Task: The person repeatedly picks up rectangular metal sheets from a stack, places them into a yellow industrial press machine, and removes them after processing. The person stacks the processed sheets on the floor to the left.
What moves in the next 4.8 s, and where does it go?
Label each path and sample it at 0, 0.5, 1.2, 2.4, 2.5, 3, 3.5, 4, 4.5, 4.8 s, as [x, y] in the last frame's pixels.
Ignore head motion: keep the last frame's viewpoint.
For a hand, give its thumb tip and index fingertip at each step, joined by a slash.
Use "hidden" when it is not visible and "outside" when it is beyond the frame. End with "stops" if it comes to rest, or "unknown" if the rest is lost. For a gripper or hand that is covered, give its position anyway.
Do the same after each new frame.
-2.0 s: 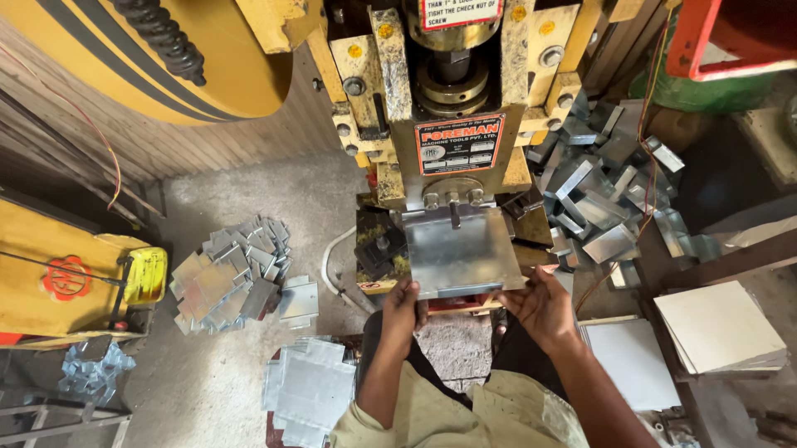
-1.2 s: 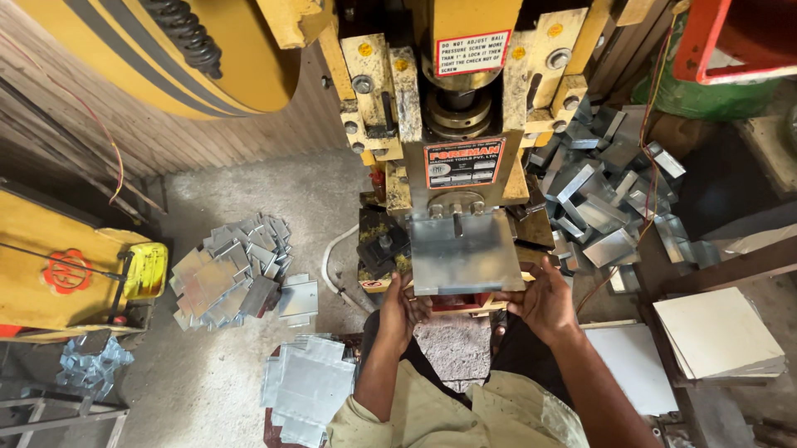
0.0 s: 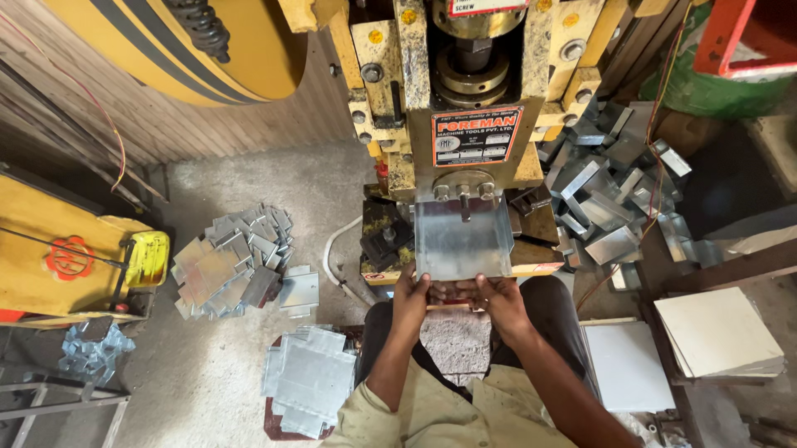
notched metal sheet: [462, 243] [464, 232] [483, 278] [456, 214] [459, 214] [455, 223] [515, 267] [594, 113] hidden hidden
notched metal sheet: [311, 381] [311, 381] [311, 381] [311, 381] [311, 381] [311, 381] [311, 381] [311, 381] [296, 394] [296, 389]
left hand: [428, 274]/[425, 258] [442, 297]/[450, 293] [440, 275]/[449, 288] [421, 245]/[408, 224] [423, 248]/[411, 227] [428, 252]/[406, 220] [455, 342]/[454, 309] [426, 351]/[422, 354] [366, 377]/[352, 345] [362, 371]/[355, 344]
right hand: [479, 275]/[468, 281] [482, 267]/[471, 271] [555, 252]/[504, 260] [485, 245]/[502, 222] [489, 241]/[506, 217] [490, 240]/[504, 213] [567, 282]/[555, 278] [639, 220]/[612, 212] [471, 312]/[451, 317] [463, 323]/[444, 328]

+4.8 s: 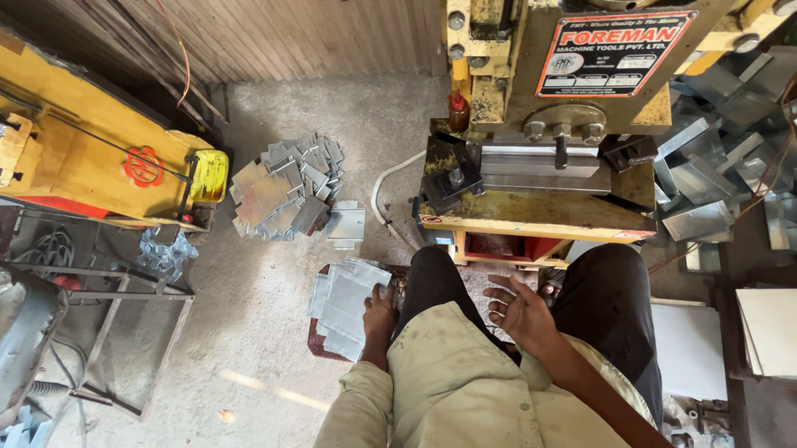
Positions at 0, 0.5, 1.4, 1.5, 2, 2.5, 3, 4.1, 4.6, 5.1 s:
notched metal sheet: [350, 306] [356, 288] [684, 203] [705, 186] [649, 198] [605, 187] [596, 188] [569, 193] [533, 200] [546, 190]
left hand: [397, 309]/[393, 283] [312, 275]/[297, 260] [507, 286]/[494, 248] [502, 283]/[497, 251] [476, 251]/[477, 233] [467, 236]/[473, 237] [465, 232]/[474, 228] [507, 239]/[493, 221] [490, 236]/[487, 219] [469, 219]/[473, 214]
right hand: [514, 278]/[491, 280] [515, 282]/[495, 283] [573, 295]/[574, 276] [544, 293]/[548, 271] [579, 262]/[612, 236] [585, 245]/[580, 229] [599, 234]/[589, 216] [557, 306]/[521, 295] [608, 231]/[606, 220] [591, 225]/[572, 222]

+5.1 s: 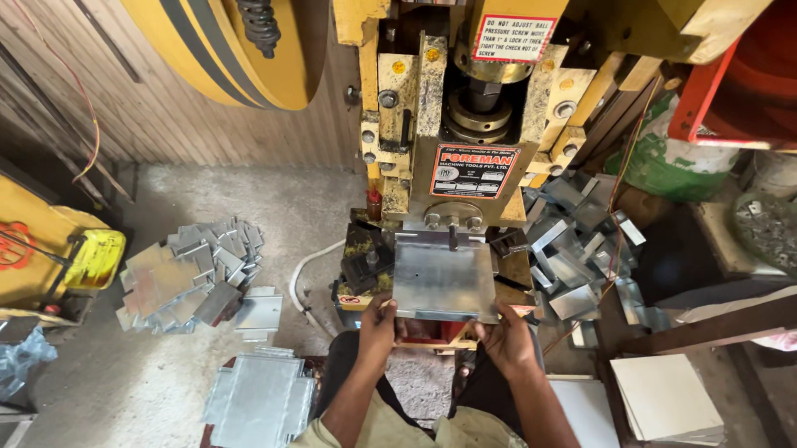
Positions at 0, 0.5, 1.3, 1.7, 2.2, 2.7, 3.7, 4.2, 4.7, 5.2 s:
notched metal sheet: [445, 279] [447, 272] [445, 268] [446, 271] [446, 257] [481, 348] [447, 258] [450, 262] [470, 312] [603, 163]
left hand: [393, 302]/[398, 297] [383, 291]/[400, 293] [408, 297]/[406, 285] [412, 311]/[412, 302] [442, 270]/[458, 290] [443, 330]/[451, 337] [407, 286]/[399, 267] [418, 284]/[395, 257] [441, 368]/[427, 334] [324, 358]/[309, 344]
right hand: [501, 303]/[485, 301] [518, 286]/[484, 289] [461, 309]/[451, 307] [459, 309]/[450, 312] [478, 307]/[459, 311] [525, 306]/[495, 280] [469, 288]/[488, 267] [471, 280]/[506, 257] [525, 320]/[518, 315] [635, 240]/[595, 217]

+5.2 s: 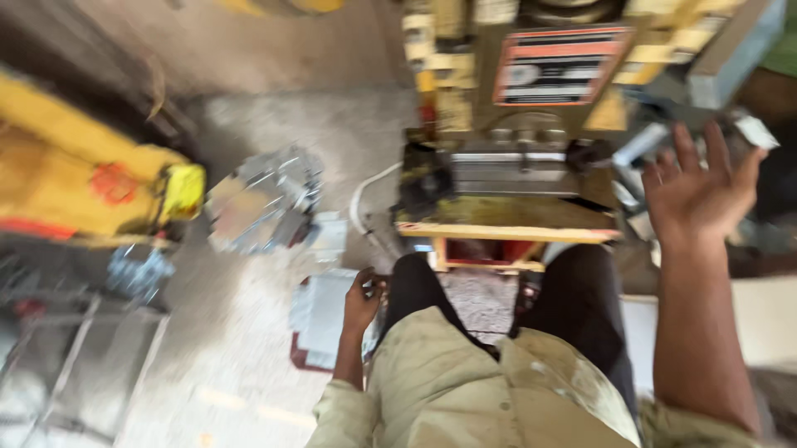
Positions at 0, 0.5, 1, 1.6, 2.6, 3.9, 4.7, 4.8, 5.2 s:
notched metal sheet: [329, 314] [329, 326] [329, 333] [317, 318] [546, 234] [535, 211] [553, 207] [538, 213] [535, 209]
left hand: [383, 280]/[368, 267] [369, 314]/[346, 281] [374, 329]/[357, 303] [299, 331]/[298, 331] [475, 272]/[460, 240] [456, 230]/[464, 223] [498, 250]/[496, 221] [489, 242]/[478, 219] [468, 233]/[463, 218]
right hand: [764, 158]/[708, 131] [490, 284]/[464, 292] [494, 281]/[470, 289] [479, 295]/[464, 299] [558, 281]/[556, 266] [585, 235]/[575, 217] [544, 316]/[525, 309] [590, 270]/[576, 260] [585, 237]/[580, 219]

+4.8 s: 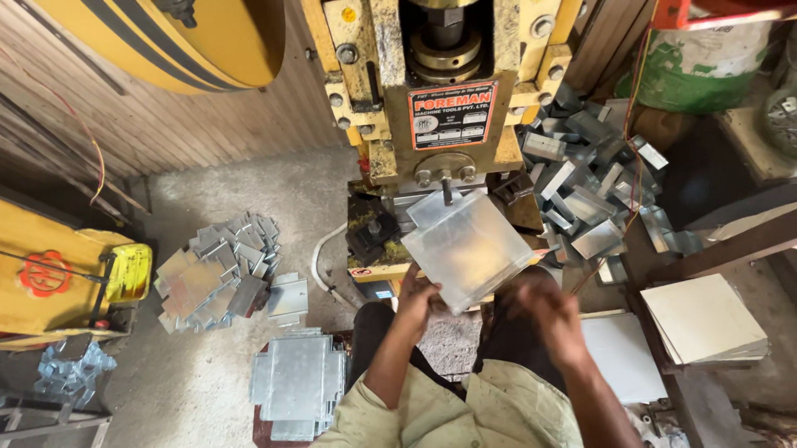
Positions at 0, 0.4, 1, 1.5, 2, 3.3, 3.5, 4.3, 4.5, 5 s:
notched metal sheet: [466, 249] [457, 246] [457, 242] [467, 235] [456, 237] [464, 255] [462, 229] [458, 222] [453, 228] [475, 218]
left hand: [438, 282]/[426, 263] [416, 277]/[411, 263] [397, 264]/[420, 272] [411, 267]/[445, 273] [425, 274]/[420, 257] [396, 251]/[428, 259] [432, 269]/[419, 246] [428, 255]/[399, 234] [432, 260]/[402, 222] [450, 278]/[418, 246]
right hand: [522, 293]/[509, 287] [518, 265]/[512, 250] [525, 247]/[510, 244] [513, 238]/[509, 233] [470, 273]/[462, 272] [507, 249]/[508, 230] [475, 261]/[508, 235] [479, 248]/[510, 226] [487, 230]/[490, 225] [524, 231]/[530, 227]

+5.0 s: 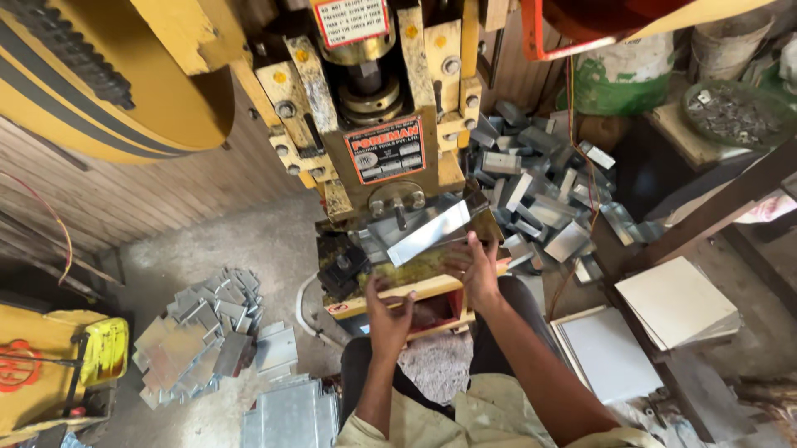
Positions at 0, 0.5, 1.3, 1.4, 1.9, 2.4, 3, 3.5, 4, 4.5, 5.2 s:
notched metal sheet: [427, 233] [424, 250] hidden hidden hidden hidden hidden hidden hidden hidden hidden
notched metal sheet: [290, 419] [290, 419] [290, 419] [276, 435] outside outside [358, 335] [412, 285] [404, 274] stops
left hand: [413, 296]/[378, 271] [419, 296]/[387, 273] [319, 412]/[291, 400] [324, 419]/[288, 406] [348, 429]/[332, 407] outside [327, 341]/[322, 337] [390, 315]/[385, 303] [380, 302]/[379, 293] [360, 298]/[379, 296] [392, 319]/[425, 297]
right hand: [473, 236]/[480, 231] [471, 243]/[474, 229] [598, 217]/[571, 197] [563, 251]/[531, 256] [430, 331]/[410, 347] [436, 329]/[421, 344] [447, 337]/[423, 345] [470, 281]/[470, 266] [473, 263]/[465, 252] [484, 252]/[466, 249] [450, 317]/[440, 303]

